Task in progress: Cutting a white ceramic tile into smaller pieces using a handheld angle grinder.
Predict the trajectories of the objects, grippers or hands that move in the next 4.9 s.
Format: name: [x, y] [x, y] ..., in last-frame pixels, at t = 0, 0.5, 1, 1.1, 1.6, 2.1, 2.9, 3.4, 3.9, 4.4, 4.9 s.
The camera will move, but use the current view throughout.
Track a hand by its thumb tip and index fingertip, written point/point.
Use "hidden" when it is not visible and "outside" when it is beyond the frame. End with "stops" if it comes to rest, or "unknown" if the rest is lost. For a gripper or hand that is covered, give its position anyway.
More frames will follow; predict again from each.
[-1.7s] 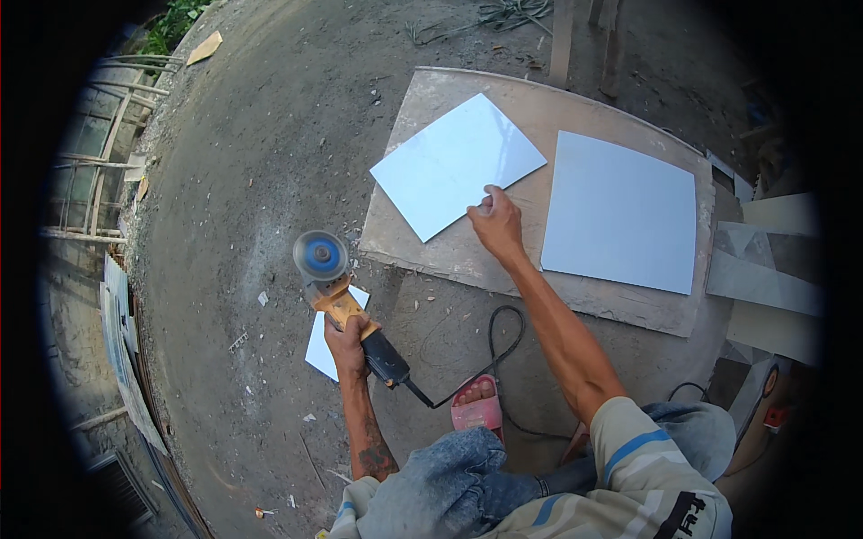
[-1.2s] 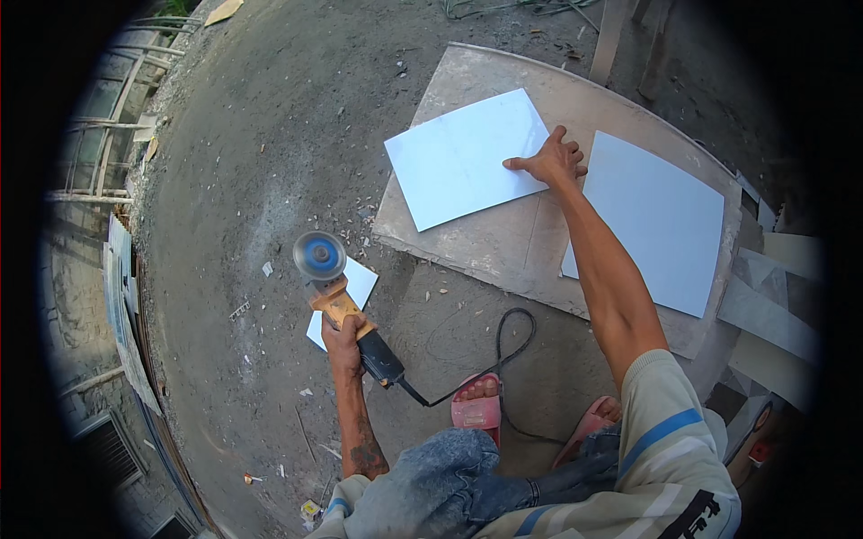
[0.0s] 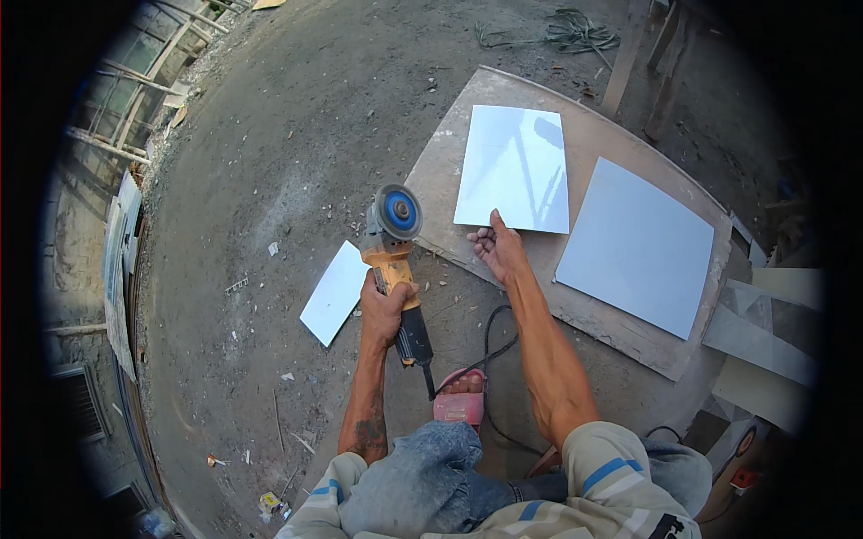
orange and black angle grinder: [398, 280] [398, 259] [432, 182] [436, 177] [437, 173] [439, 176] [436, 190] [433, 200] [433, 209] [432, 221] [430, 228]
left hand: [411, 285]/[395, 270] [414, 259]/[397, 254] [447, 178]/[423, 177] [450, 172]/[427, 171] [455, 167]/[430, 166] [456, 170]/[430, 170] [453, 186]/[427, 185] [450, 195]/[425, 193] [449, 205]/[422, 201] [448, 219]/[421, 215] [448, 225]/[421, 223]
right hand: [497, 208]/[487, 222] [512, 235]/[525, 223] [555, 247]/[557, 192] [556, 249]/[557, 193] unknown

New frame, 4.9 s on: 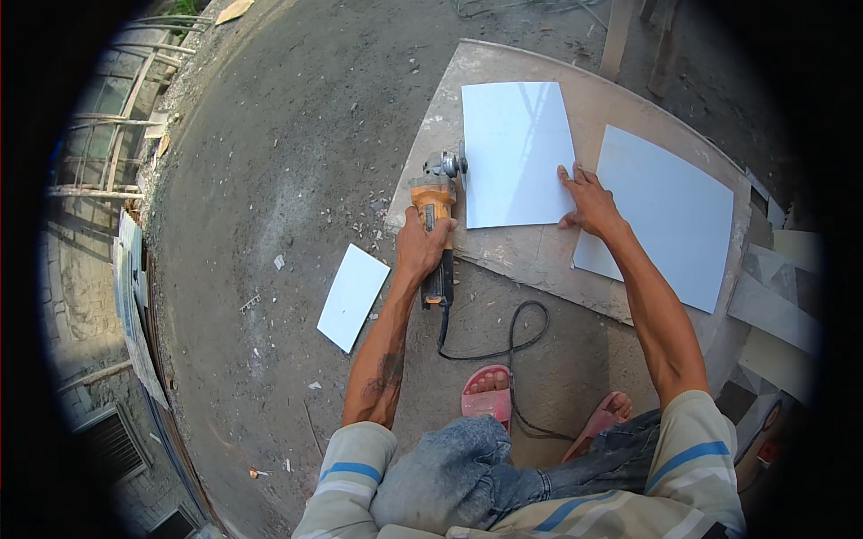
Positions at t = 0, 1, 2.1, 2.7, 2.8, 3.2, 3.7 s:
orange and black angle grinder: [434, 225] [434, 240] [434, 255] [433, 262] [433, 263] [434, 276] [390, 304]
left hand: [452, 220]/[424, 220] [451, 237]/[423, 234] [450, 252]/[424, 249] [450, 261]/[423, 255] [449, 262]/[423, 256] [451, 276]/[423, 270] [400, 306]/[389, 297]

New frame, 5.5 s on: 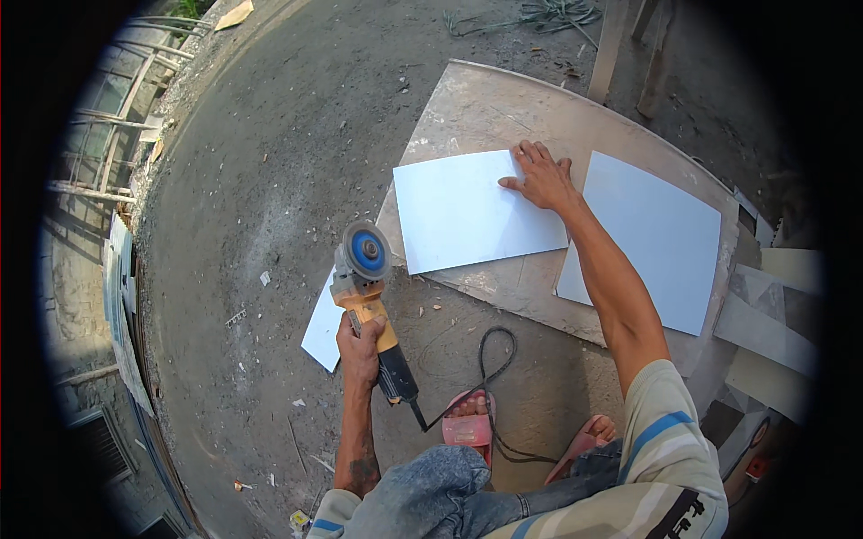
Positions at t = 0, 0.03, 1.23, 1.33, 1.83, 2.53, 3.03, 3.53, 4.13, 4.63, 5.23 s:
orange and black angle grinder: [371, 317] [371, 316] [339, 338] [338, 339] [360, 329] [418, 214] [422, 200] [426, 197] [425, 200] stops
white ceramic tile: [479, 209] [479, 210] [449, 171] [466, 154] [479, 196] [489, 201] stops
left hand: [377, 321]/[371, 311] [379, 320]/[372, 310] [338, 340]/[339, 335] [336, 339]/[340, 336] [361, 331]/[359, 322] [430, 209]/[413, 214] [432, 193]/[417, 202] [436, 193]/[417, 203] [436, 193]/[416, 199] stops
right hand: [507, 176]/[518, 147] [506, 180]/[518, 148] [463, 122]/[468, 126] [520, 123]/[519, 124] [524, 228]/[523, 225] [416, 296]/[444, 246] [414, 272]/[452, 229] [413, 271]/[455, 229] [413, 272]/[454, 231] [545, 256]/[552, 207] [560, 256]/[545, 191]

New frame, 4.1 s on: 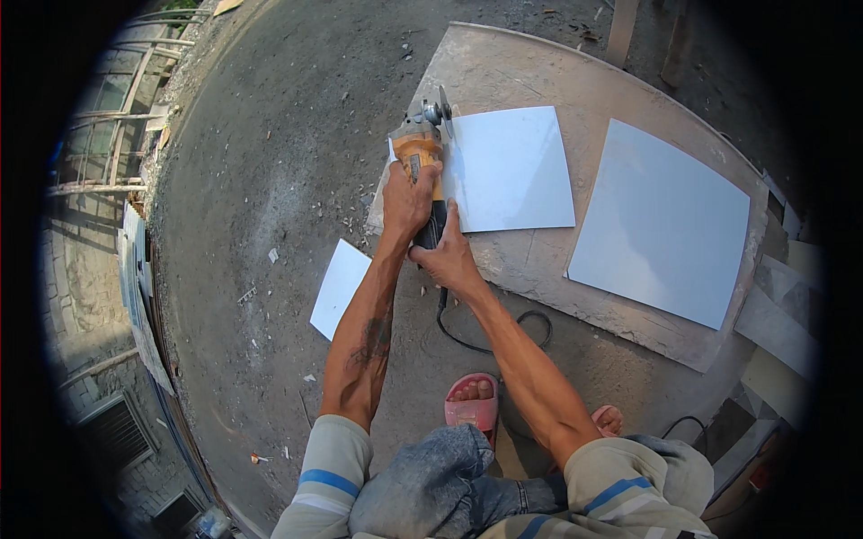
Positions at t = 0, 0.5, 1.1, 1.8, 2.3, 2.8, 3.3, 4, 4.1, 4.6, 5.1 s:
orange and black angle grinder: [423, 172] [425, 181] [418, 178] [415, 171] [416, 169] [415, 175] [418, 178] [416, 188] [416, 190] [420, 198] [424, 206]
left hand: [434, 165]/[415, 171] [439, 165]/[413, 174] [434, 162]/[409, 170] [424, 151]/[412, 175] [428, 145]/[413, 175] [428, 151]/[413, 181] [428, 155]/[411, 185] [428, 167]/[414, 196] [429, 167]/[414, 197] [433, 173]/[416, 201] [438, 181]/[423, 209]
right hand: [412, 250]/[457, 204] [556, 231]/[564, 178] [573, 232]/[556, 160] stops

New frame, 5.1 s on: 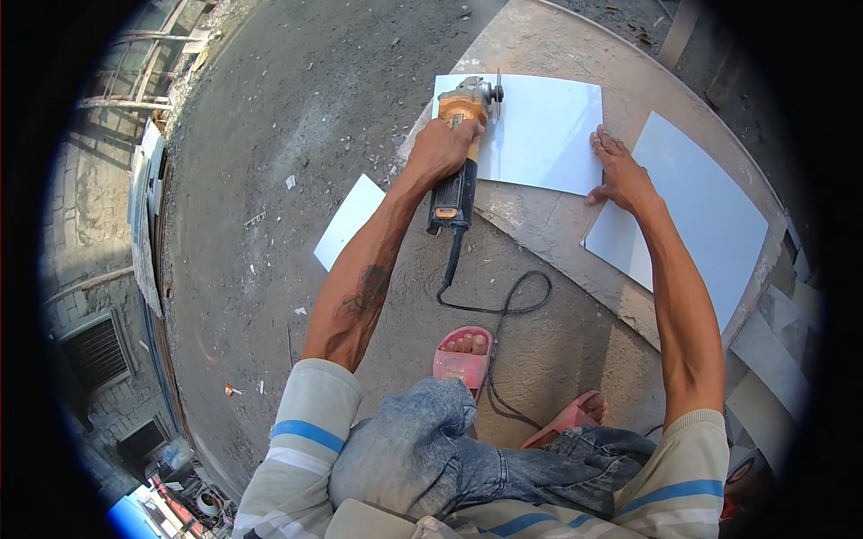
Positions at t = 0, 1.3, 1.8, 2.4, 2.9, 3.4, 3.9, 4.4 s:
orange and black angle grinder: [458, 148] [459, 169] [457, 176] [457, 184] [454, 196] [452, 210] [445, 224] [444, 233]
left hand: [478, 127]/[456, 153] [475, 152]/[457, 172] [476, 154]/[453, 179] [474, 167]/[444, 182] [475, 180]/[446, 191] [469, 195]/[442, 198] [462, 213]/[437, 214] [456, 222]/[436, 222]

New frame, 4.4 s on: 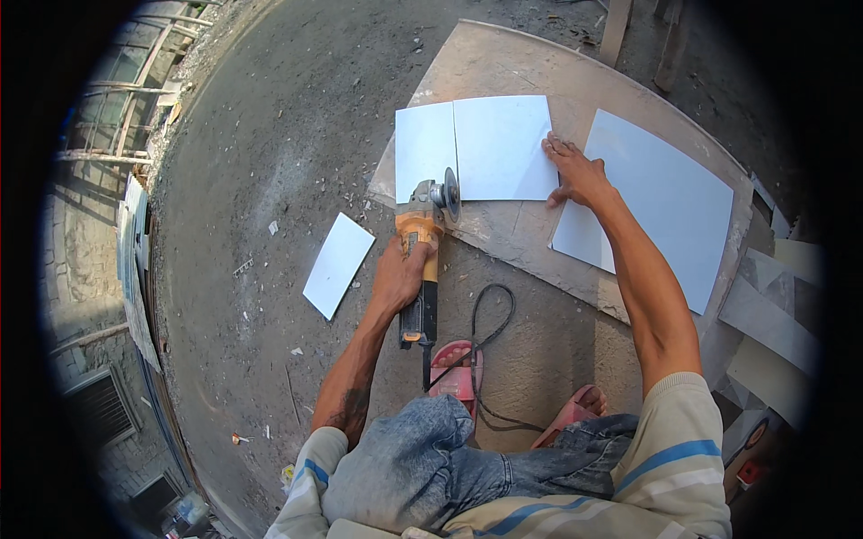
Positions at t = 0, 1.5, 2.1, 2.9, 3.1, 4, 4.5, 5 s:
orange and black angle grinder: [419, 257] [310, 272] [292, 324] [386, 256] [415, 245] [431, 222] [432, 238] [430, 250]
narrow white tile offcut: [425, 151] [408, 166] [329, 237] [345, 239] stops
left hand: [429, 245]/[412, 248] [296, 262]/[314, 267] [272, 317]/[291, 316] [382, 247]/[388, 252] [416, 231]/[416, 238] [439, 208]/[424, 218] [440, 221]/[420, 222] [437, 235]/[420, 234]
right hand: [558, 208]/[545, 143] [401, 205]/[446, 145] [336, 293]/[332, 230] [570, 201]/[563, 151] [570, 204]/[559, 151] [569, 206]/[560, 151] [570, 203]/[560, 150] [569, 199]/[557, 145]

